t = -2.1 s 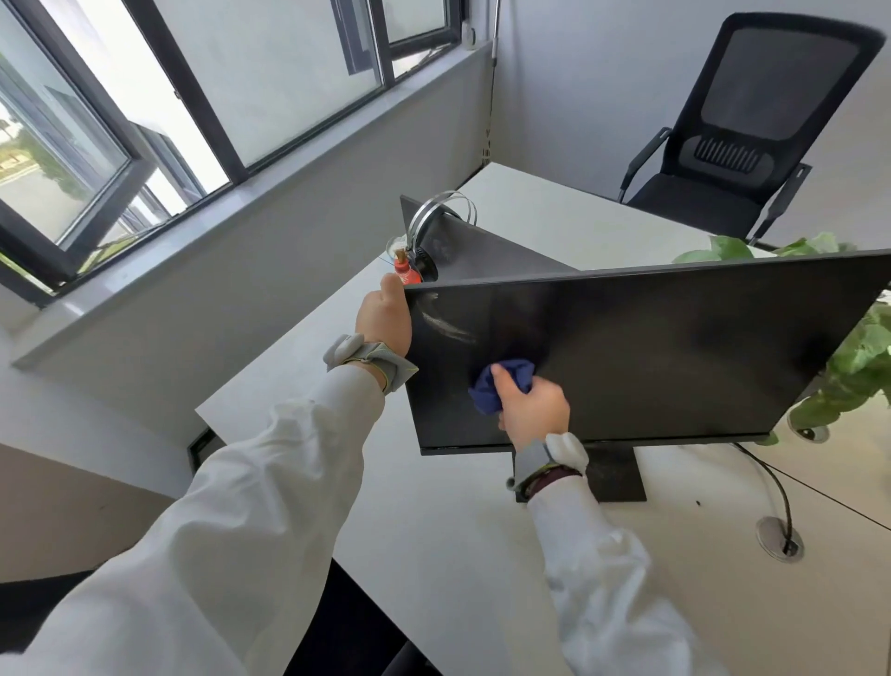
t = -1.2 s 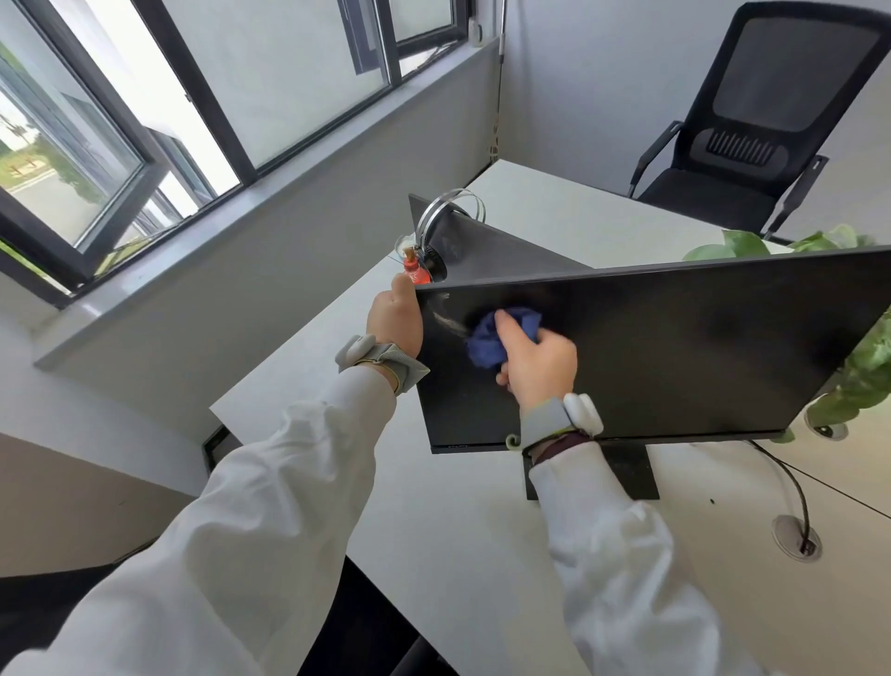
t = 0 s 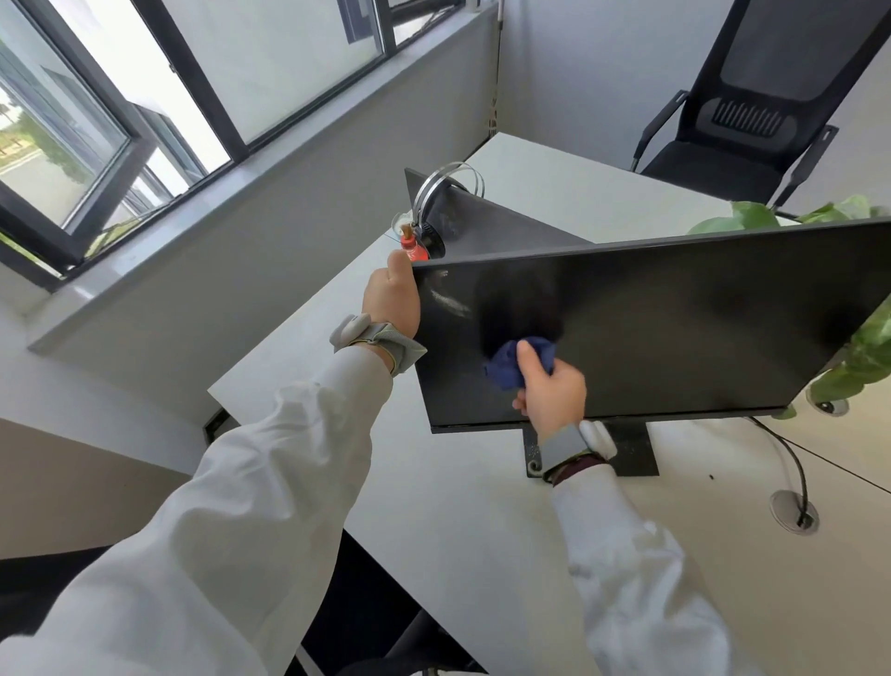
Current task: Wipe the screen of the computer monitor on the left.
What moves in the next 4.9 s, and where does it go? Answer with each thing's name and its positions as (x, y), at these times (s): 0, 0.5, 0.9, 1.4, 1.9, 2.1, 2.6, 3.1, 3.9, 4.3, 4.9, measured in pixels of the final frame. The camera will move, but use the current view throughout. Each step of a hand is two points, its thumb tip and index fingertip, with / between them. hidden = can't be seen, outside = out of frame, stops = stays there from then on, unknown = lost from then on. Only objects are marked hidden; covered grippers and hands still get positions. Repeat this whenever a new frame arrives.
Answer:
blue cleaning cloth: (517, 362) (531, 424) (514, 429) (504, 369) (499, 409) (489, 349) (510, 430) (403, 454) (407, 444) (517, 435) (605, 420)
right hand: (523, 346)/(520, 377) (536, 408)/(542, 427) (509, 417)/(518, 437) (508, 363)/(507, 381) (501, 396)/(499, 413) (494, 339)/(493, 362) (512, 419)/(512, 441) (401, 443)/(408, 463) (400, 435)/(406, 455) (513, 424)/(511, 434) (597, 430)/(604, 431)

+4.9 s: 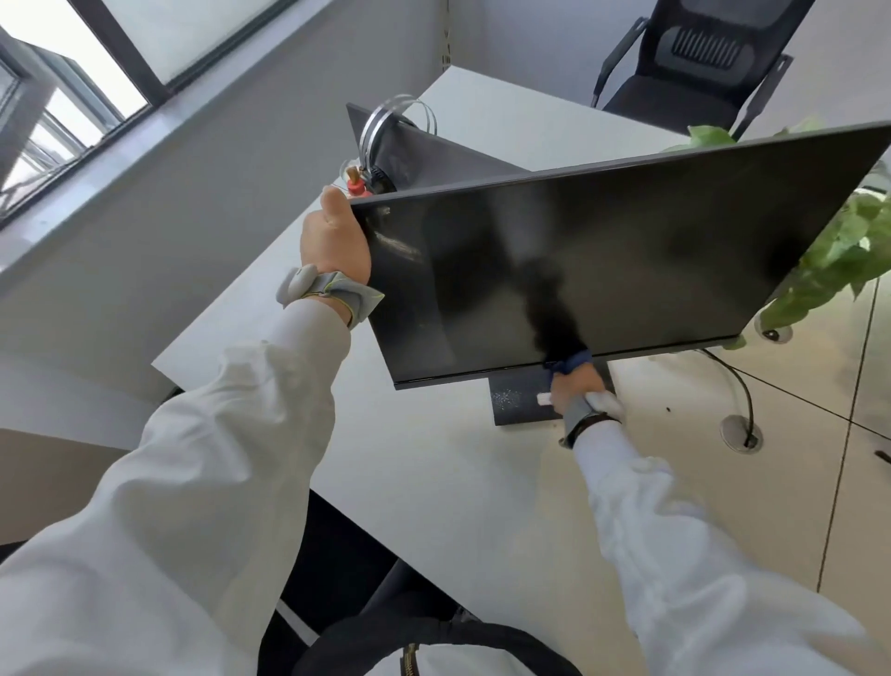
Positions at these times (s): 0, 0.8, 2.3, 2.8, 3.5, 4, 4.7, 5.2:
blue cleaning cloth: (568, 362) (592, 360) (438, 348) (444, 329) (428, 331) (423, 311) (421, 289) (435, 321)
right hand: (561, 373)/(567, 373) (593, 345)/(596, 361) (439, 346)/(437, 357) (447, 326)/(446, 335) (435, 323)/(447, 326) (434, 294)/(452, 305) (432, 273)/(452, 282) (444, 316)/(452, 320)

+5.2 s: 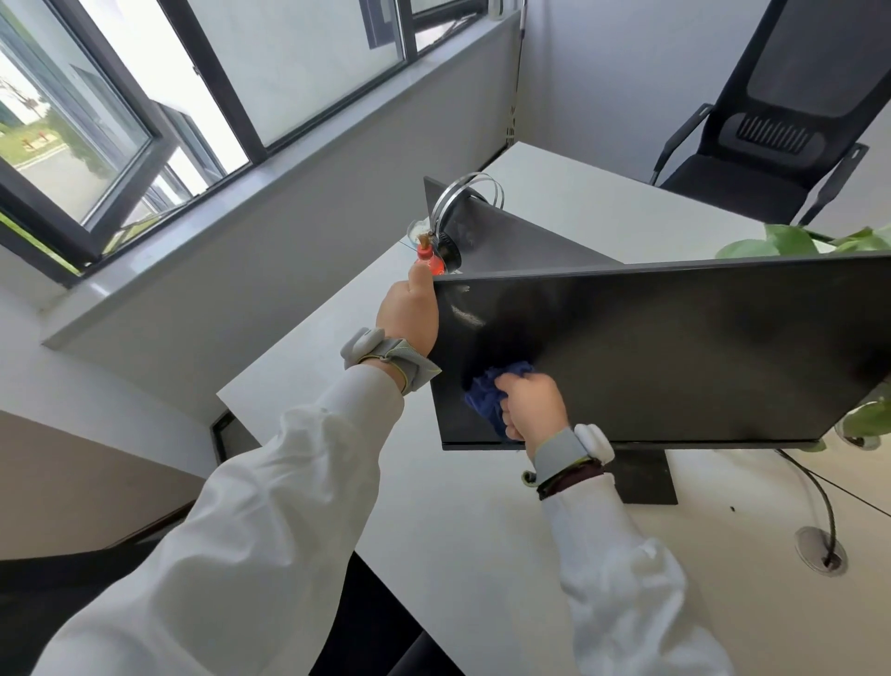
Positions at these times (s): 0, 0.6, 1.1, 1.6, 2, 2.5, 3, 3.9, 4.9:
blue cleaning cloth: (494, 393) (497, 383) (551, 282) (529, 284) (465, 333) (470, 422) (484, 454) (477, 469) (465, 483)
left hand: (410, 265)/(434, 297) (410, 266)/(432, 303) (413, 261)/(435, 297) (413, 264)/(436, 293) (412, 257)/(440, 301) (466, 402)/(472, 402) (466, 438)/(457, 413) (428, 418)/(459, 436) (418, 426)/(419, 413)
right hand: (503, 388)/(513, 396) (502, 377)/(512, 386) (561, 272)/(548, 283) (538, 272)/(534, 291) (479, 320)/(471, 336) (473, 402)/(460, 408) (489, 440)/(493, 433) (515, 466)/(500, 459) (465, 470)/(469, 485)

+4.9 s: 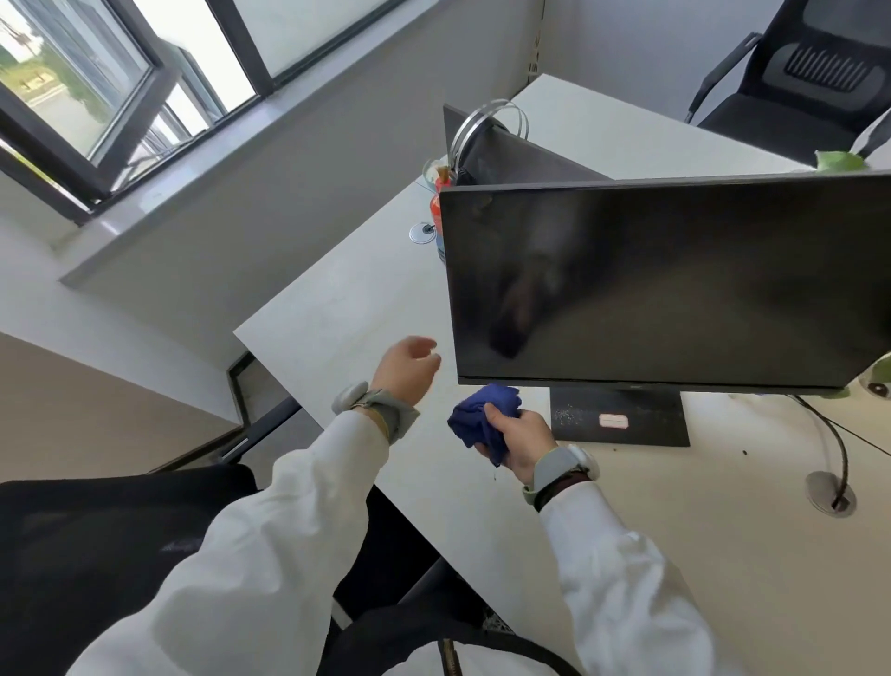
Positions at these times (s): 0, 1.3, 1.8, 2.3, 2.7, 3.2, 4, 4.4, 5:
blue cleaning cloth: (482, 418) (463, 357) (462, 350) (460, 349) (451, 342) (446, 335) (475, 315) (476, 351) (610, 384)
left hand: (437, 359)/(437, 349) (434, 178)/(471, 203) (432, 177)/(472, 203) (429, 175)/(469, 207) (427, 180)/(467, 208) (428, 175)/(471, 207) (429, 173)/(471, 204) (427, 179)/(472, 213) (428, 177)/(472, 204)
right hand: (482, 406)/(485, 421) (476, 341)/(468, 349) (469, 338)/(467, 347) (468, 335)/(461, 351) (460, 321)/(455, 341) (454, 316)/(449, 338) (491, 292)/(483, 324) (491, 327)/(484, 356) (621, 373)/(620, 389)

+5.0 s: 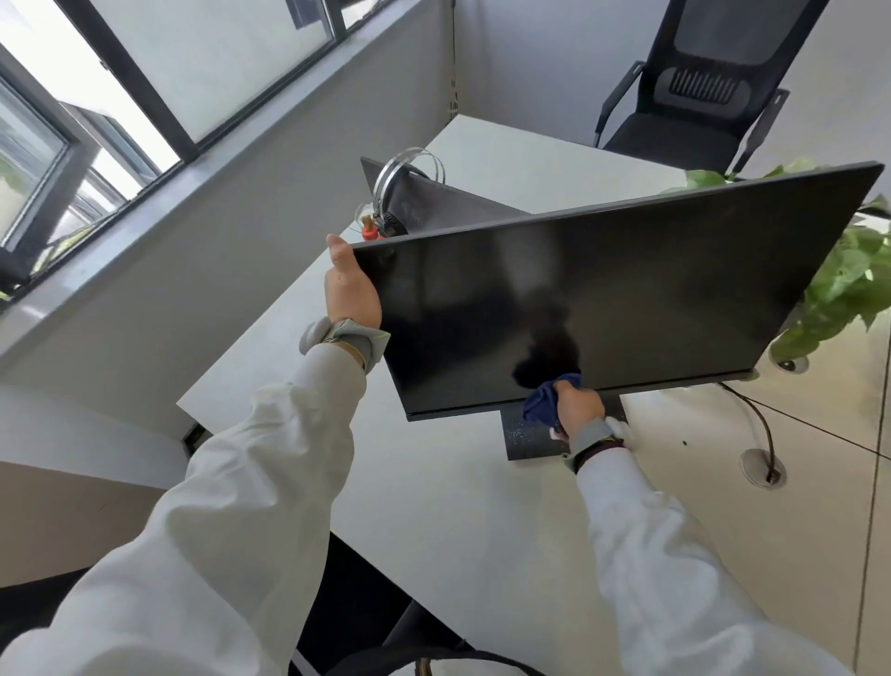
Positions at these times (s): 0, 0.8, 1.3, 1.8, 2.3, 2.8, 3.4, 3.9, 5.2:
blue cleaning cloth: (548, 400) (441, 403) (392, 369) (477, 408) (404, 391) (402, 364) (378, 357) (371, 337) (409, 335)
left hand: (335, 239)/(380, 258) (336, 244)/(381, 264) (339, 234)/(384, 269) (336, 236)/(387, 263) (336, 229)/(380, 268) (344, 245)/(377, 269) (355, 235)/(383, 267) (358, 242)/(383, 272) (349, 241)/(385, 262)
right hand: (555, 388)/(558, 404) (454, 382)/(450, 402) (406, 349)/(404, 372) (484, 391)/(491, 408) (412, 374)/(413, 393) (413, 344)/(411, 367) (388, 335)/(389, 363) (379, 312)/(378, 343) (420, 304)/(424, 345)

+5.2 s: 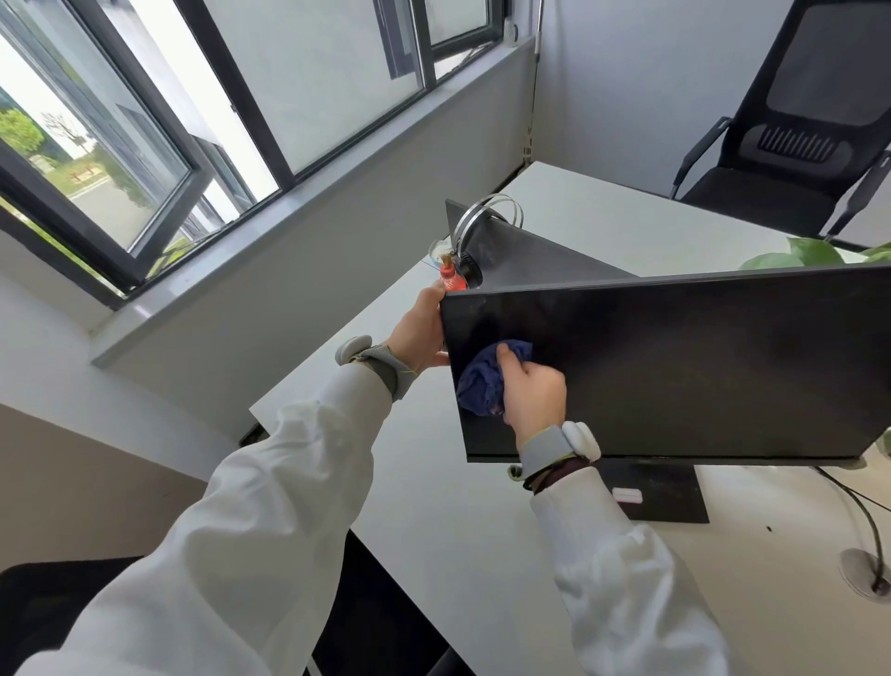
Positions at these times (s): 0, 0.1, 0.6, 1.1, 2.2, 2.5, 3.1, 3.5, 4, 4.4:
blue cleaning cloth: (489, 378) (509, 352) (541, 321) (501, 367) (447, 294) (486, 287) (443, 282) (596, 281) (528, 355) (460, 420)
left hand: (442, 282)/(470, 303) (444, 284)/(469, 304) (443, 285)/(470, 305) (443, 283)/(468, 302) (437, 301)/(444, 314) (454, 283)/(465, 293) (433, 288)/(464, 296) (469, 273)/(474, 291) (463, 271)/(477, 296) (462, 274)/(475, 302)
right hand: (501, 347)/(503, 389) (522, 320)/(533, 368) (546, 287)/(564, 334) (522, 341)/(516, 381) (431, 291)/(452, 291) (491, 271)/(503, 273) (426, 292)/(454, 278) (593, 262)/(611, 259) (522, 356)/(539, 345) (459, 431)/(459, 425)

